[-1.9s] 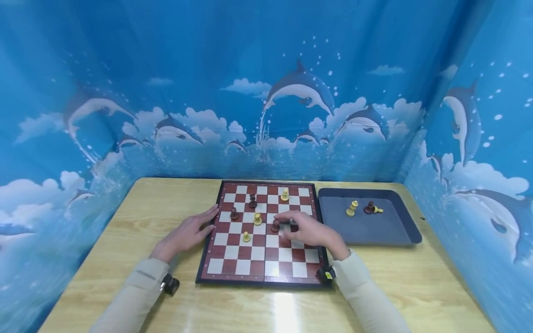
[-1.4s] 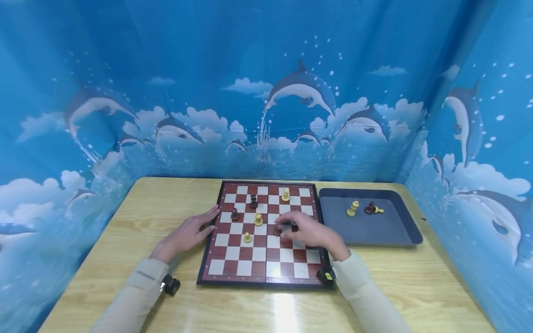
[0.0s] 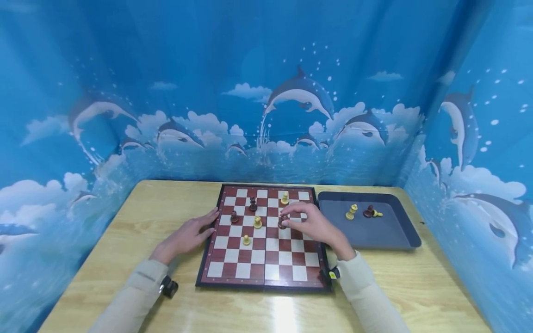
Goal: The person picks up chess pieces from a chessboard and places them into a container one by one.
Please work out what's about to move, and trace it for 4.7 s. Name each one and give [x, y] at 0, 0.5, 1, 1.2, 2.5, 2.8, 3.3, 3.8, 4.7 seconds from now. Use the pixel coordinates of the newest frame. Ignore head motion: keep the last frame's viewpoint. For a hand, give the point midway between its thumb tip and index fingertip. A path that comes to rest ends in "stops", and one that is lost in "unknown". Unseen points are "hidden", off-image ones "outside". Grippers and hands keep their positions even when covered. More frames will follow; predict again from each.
dark brown chess piece: [282, 222] [286, 219] [293, 213] [297, 213] [333, 200] [342, 198] [358, 199] [364, 204] [368, 213]
right hand: [280, 219] [283, 217] [292, 211] [296, 208] [333, 195] [343, 194] [358, 194] [363, 199] [366, 210]

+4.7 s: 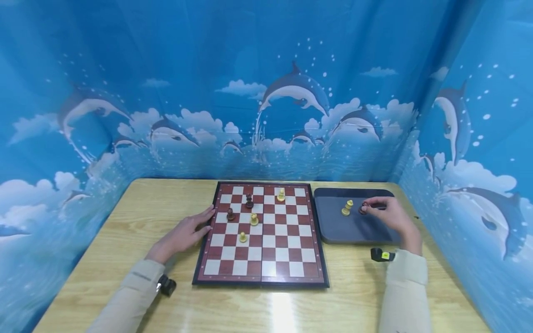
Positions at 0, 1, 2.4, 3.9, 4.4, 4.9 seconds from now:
cream chess piece: [281, 195] [281, 195] [281, 195] [280, 195] [285, 177] [298, 186]
right hand: [362, 206] [362, 212] [342, 194] [278, 193] [284, 175] [297, 182]

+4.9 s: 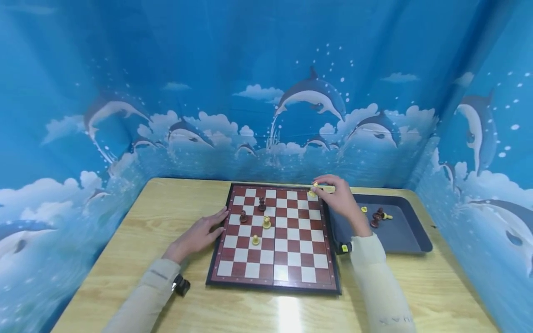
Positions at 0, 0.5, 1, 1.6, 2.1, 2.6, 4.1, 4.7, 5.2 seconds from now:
cream chess piece: [312, 191] [336, 201] [349, 204] [366, 205] [381, 206] [390, 212] [391, 222] stops
right hand: [311, 186] [334, 197] [348, 199] [367, 198] [381, 200] [392, 206] [394, 218] [387, 209] [362, 206]

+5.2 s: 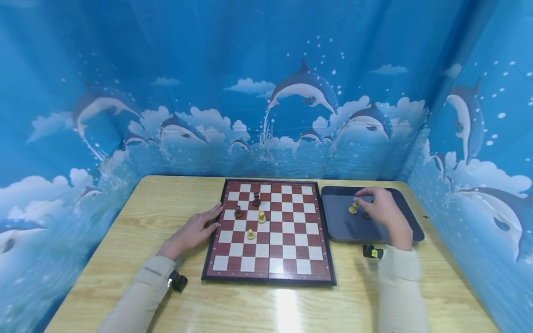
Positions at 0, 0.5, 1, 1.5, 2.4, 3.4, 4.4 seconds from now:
cream chess rook: [261, 217] [261, 217] [261, 217] [261, 217] [261, 212] [308, 199] [346, 195]
right hand: [355, 198] [319, 204] [281, 216] [264, 215] [259, 211] [307, 197] [344, 191]

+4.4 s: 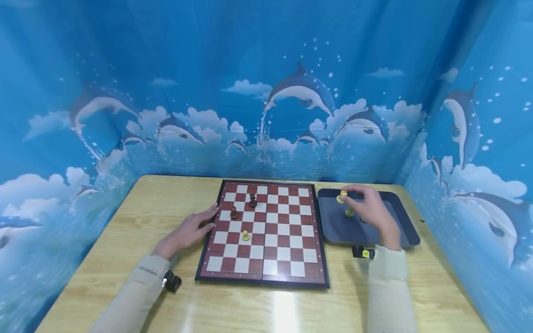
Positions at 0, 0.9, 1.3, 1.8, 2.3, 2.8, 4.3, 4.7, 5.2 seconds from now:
cream chess rook: [341, 197] [358, 198] [362, 199] [361, 204] [354, 220] stops
right hand: [340, 194] [359, 193] [362, 196] [361, 200] [359, 210] [358, 205] [304, 203] [277, 216] [252, 228]

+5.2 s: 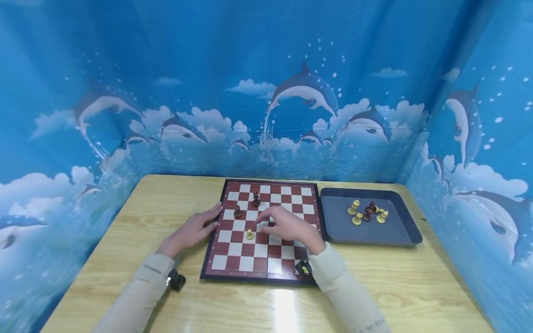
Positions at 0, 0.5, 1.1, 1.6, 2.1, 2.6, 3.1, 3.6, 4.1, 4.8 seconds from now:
cream chess pawn: [249, 235] [249, 235] [249, 236] [252, 224] [265, 212] [285, 200] [297, 195] [309, 190] [325, 190] [341, 194]
right hand: [256, 227] [248, 233] [246, 237] [252, 223] [264, 211] [283, 199] [297, 192] [310, 187] [325, 186] [340, 192]

